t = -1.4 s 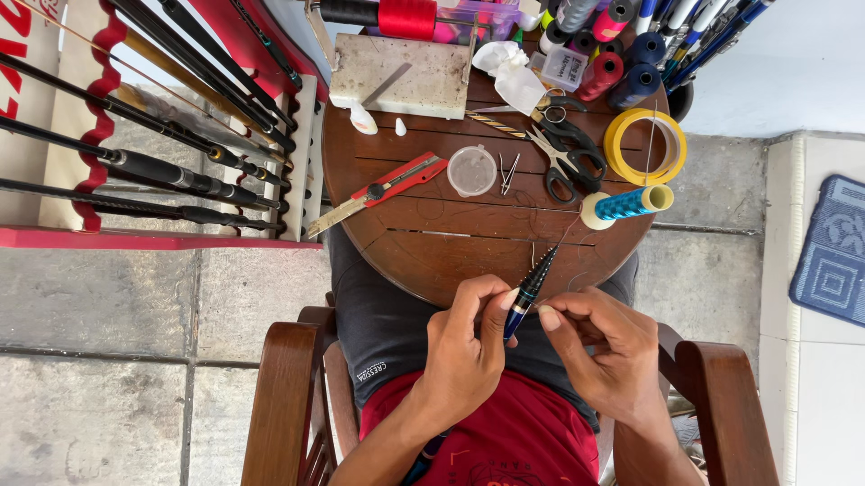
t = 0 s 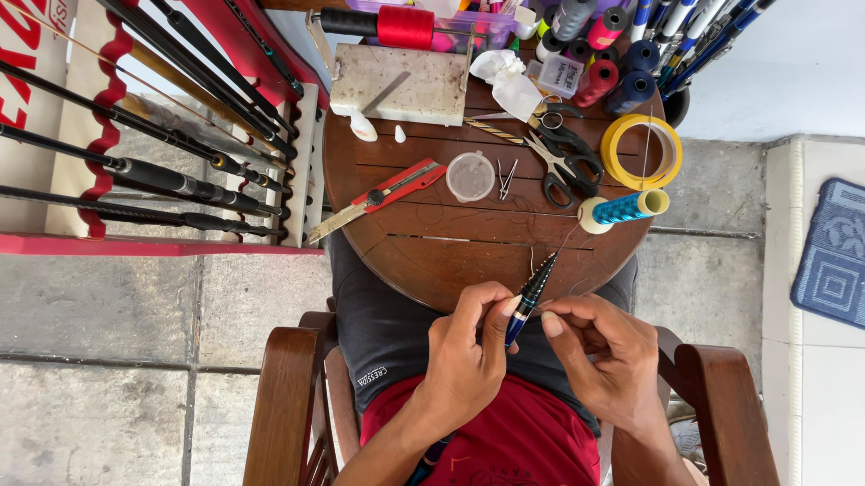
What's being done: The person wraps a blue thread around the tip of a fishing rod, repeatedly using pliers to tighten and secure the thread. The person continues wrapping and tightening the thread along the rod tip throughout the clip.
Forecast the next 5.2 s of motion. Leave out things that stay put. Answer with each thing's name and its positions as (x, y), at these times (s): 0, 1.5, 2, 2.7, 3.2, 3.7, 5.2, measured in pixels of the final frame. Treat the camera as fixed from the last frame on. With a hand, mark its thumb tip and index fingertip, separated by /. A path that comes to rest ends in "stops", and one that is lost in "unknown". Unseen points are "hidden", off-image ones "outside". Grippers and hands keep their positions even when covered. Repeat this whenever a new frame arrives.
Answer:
blue telescopic fishing rod: (512, 333) (514, 335) (512, 347) (518, 336) (508, 352) (488, 340) (488, 362)
strand of blue thread: (535, 315) (541, 315) (545, 319) (541, 310) (544, 300) (547, 310) (551, 305)
left hand: (508, 308)/(509, 303) (511, 311)/(514, 306) (515, 314)/(516, 315) (513, 308)/(507, 300) (531, 323)/(529, 296) (522, 321)/(510, 289) (511, 311)/(547, 293)
right hand: (548, 322)/(547, 312) (554, 325)/(548, 322) (551, 323)/(552, 321) (545, 306)/(550, 324) (543, 305)/(544, 318) (581, 321)/(569, 322) (576, 308)/(597, 336)

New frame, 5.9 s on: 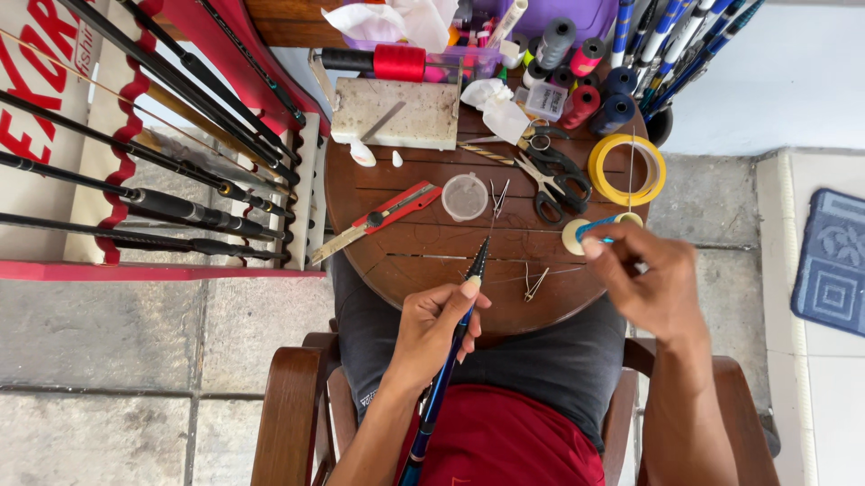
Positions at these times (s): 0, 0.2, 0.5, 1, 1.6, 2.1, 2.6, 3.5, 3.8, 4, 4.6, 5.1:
blue telescopic fishing rod: (445, 374) (449, 370) (409, 368) (434, 397) (422, 399) (446, 383) (464, 388) (462, 400) stops
strand of blue thread: (541, 274) (532, 284) (517, 300) (489, 331) (512, 321) (531, 324) (545, 333) (549, 346) stops
left hand: (475, 284)/(489, 305) (483, 284)/(497, 313) (422, 280)/(444, 294) (462, 318)/(481, 339) (462, 340)/(461, 348) (455, 324)/(497, 337) (483, 336)/(516, 342) (489, 345)/(521, 347) (492, 350)/(514, 345) (496, 357)/(511, 341) (493, 348)/(520, 350) (518, 378)/(514, 348)
right hand: (586, 244)/(587, 238) (644, 195)/(636, 204) (746, 247)/(723, 242) (486, 345)/(472, 270) (554, 324)/(565, 342) (573, 330)/(590, 350) (578, 336)/(597, 356) (577, 351)/(600, 374) (586, 348)/(612, 377) (594, 351)/(619, 380) (581, 348)/(608, 378) (581, 349)/(606, 378)

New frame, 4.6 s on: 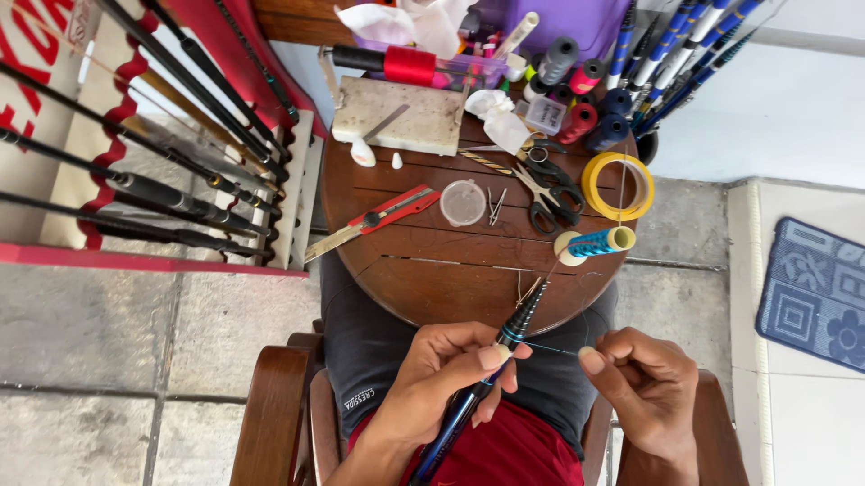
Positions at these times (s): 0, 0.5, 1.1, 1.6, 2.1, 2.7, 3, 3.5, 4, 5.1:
blue telescopic fishing rod: (473, 394) (471, 399) (476, 403) (475, 405) (481, 404) (487, 402) (483, 404) (481, 405) (483, 402) (398, 366)
strand of blue thread: (553, 350) (552, 350) (555, 352) (551, 352) (555, 355) (552, 360) (550, 358) (549, 358) (543, 357) (468, 272)
left hand: (502, 349)/(526, 353) (527, 380)/(521, 350) (514, 359)/(526, 362) (530, 380)/(509, 352) (513, 348)/(543, 358) (529, 371)/(539, 371) (520, 360)/(545, 366) (528, 371)/(541, 364) (536, 366)/(508, 390) (421, 300)/(429, 331)
right hand: (584, 353)/(609, 384) (584, 355)/(607, 383) (580, 356)/(604, 385) (580, 355)/(605, 386) (575, 356)/(600, 388) (568, 357)/(596, 391) (566, 359)/(593, 390) (565, 357)/(595, 390) (558, 358)/(586, 389) (662, 176)/(663, 175)

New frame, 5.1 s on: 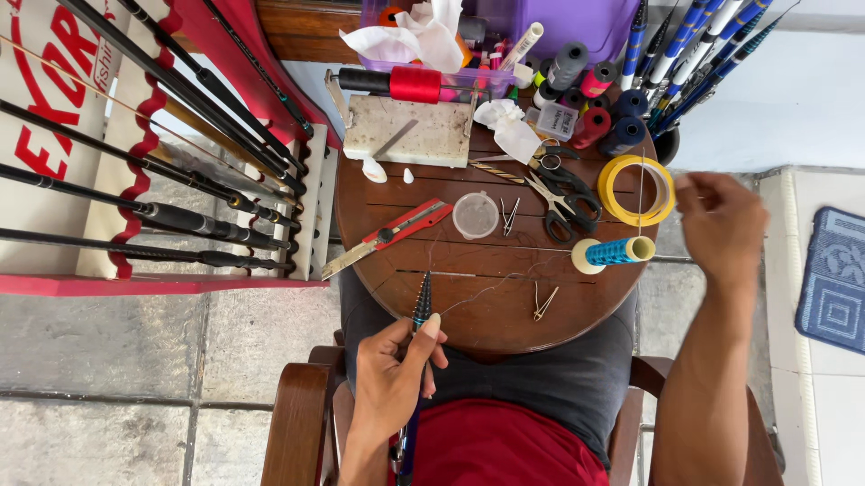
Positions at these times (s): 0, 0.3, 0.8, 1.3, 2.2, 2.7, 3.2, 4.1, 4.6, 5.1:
blue telescopic fishing rod: (414, 389) (413, 390) (406, 396) (412, 398) (415, 401) (424, 408) (430, 412) (432, 413) (423, 408) (432, 406)
strand of blue thread: (480, 292) (480, 292) (472, 291) (472, 296) (478, 306) hidden hidden hidden (488, 302) (500, 306)
thin metal applicator stick: (641, 189) (644, 183) (576, 209) (491, 241) (488, 244) (514, 303) (495, 371) (497, 371) (592, 241) (634, 182)
left hand: (434, 322)/(444, 351) (435, 322)/(446, 352) (429, 319)/(436, 349) (443, 323)/(444, 357) (450, 321)/(442, 365) (470, 331)/(448, 363) (475, 341)/(459, 360) (479, 340)/(462, 361) (464, 335)/(442, 370) (479, 332)/(444, 375)
right hand: (680, 180)/(682, 178) (637, 193)/(639, 203) (663, 237)/(652, 229) (514, 249)/(518, 255) (509, 246)/(514, 254) (566, 310)/(566, 311) (550, 364)/(554, 355) (554, 360)/(562, 353) (698, 200)/(700, 204) (632, 190)/(642, 196)

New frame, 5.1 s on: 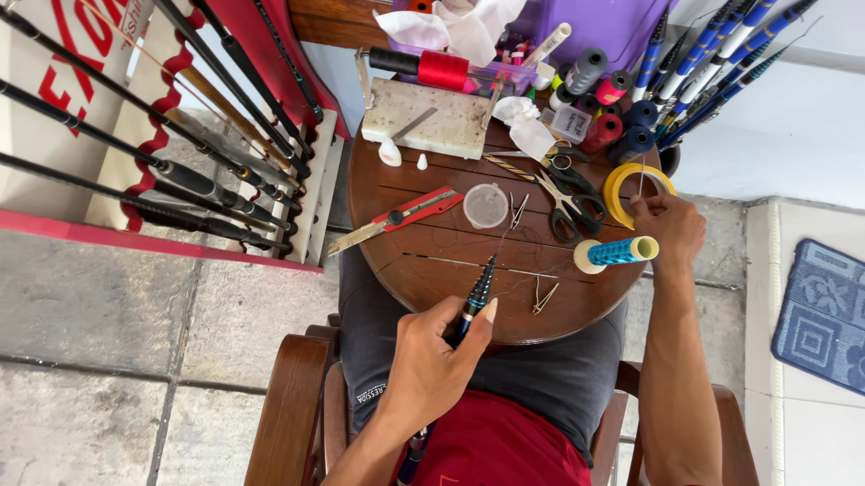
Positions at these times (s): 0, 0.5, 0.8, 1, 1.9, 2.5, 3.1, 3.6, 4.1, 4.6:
blue telescopic fishing rod: (441, 377) (438, 390) (439, 387) (443, 387) (444, 397) (465, 391) (464, 388) (473, 382) (472, 379) (465, 377)
strand of blue thread: (514, 286) (506, 305) (505, 307) hidden hidden hidden hidden hidden hidden hidden
metal nail clipper: (542, 297) (542, 297) (542, 297) (542, 297) (553, 337) (551, 302) (545, 299) (551, 302) (550, 303) (588, 309)
left hand: (491, 310)/(455, 348) (504, 328)/(479, 361) (479, 315)/(496, 346) (460, 307)/(498, 341) (497, 345)/(504, 333) (521, 329)/(525, 330) (525, 325)/(523, 327) (528, 326)/(527, 327) (526, 325)/(533, 318) (513, 329)/(516, 302)
right hand: (636, 199)/(643, 206) (702, 223)/(699, 233) (691, 273)/(679, 275) (612, 301)/(606, 299) (562, 344)/(545, 339) (576, 332)/(573, 280) (570, 327)/(566, 278) (573, 324)/(569, 286) (568, 317)/(565, 289) (600, 334)/(614, 293)

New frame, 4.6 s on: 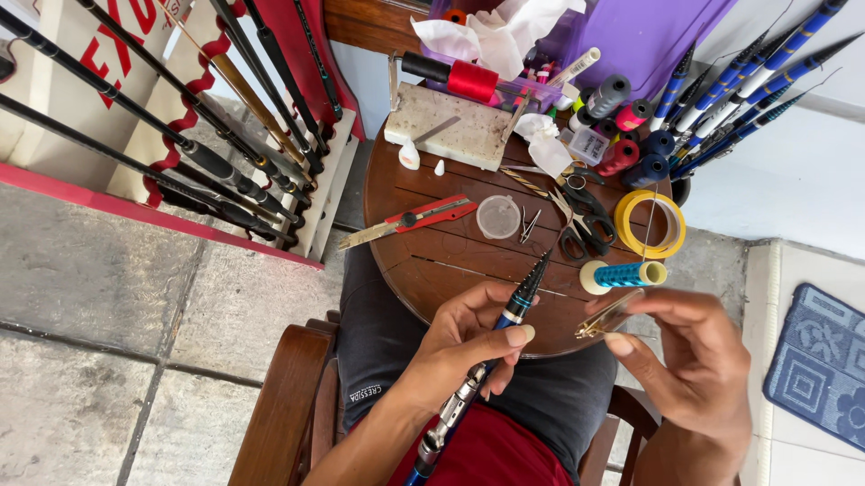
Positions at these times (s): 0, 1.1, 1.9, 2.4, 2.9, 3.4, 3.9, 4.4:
blue telescopic fishing rod: (474, 377) (489, 390) (486, 393) (488, 392) (491, 393) (457, 378) (447, 377) (472, 389)
metal nail clipper: (605, 319) (579, 350) (585, 368) (586, 368) (586, 367) (640, 364) (533, 306) hidden
left hand: (528, 333)/(531, 308) (546, 351)/(544, 356) (541, 365)/(556, 362) (545, 366)/(547, 376) (545, 368)/(557, 367) (510, 339)/(514, 345) (500, 328)/(507, 325) (535, 349)/(532, 355)
right hand: (613, 346)/(631, 306) (572, 378)/(614, 353) (568, 395)/(625, 382) (575, 391)/(629, 382) (577, 392)/(630, 382) (646, 384)/(680, 346) (520, 304)/(539, 308) (556, 359)/(546, 313)

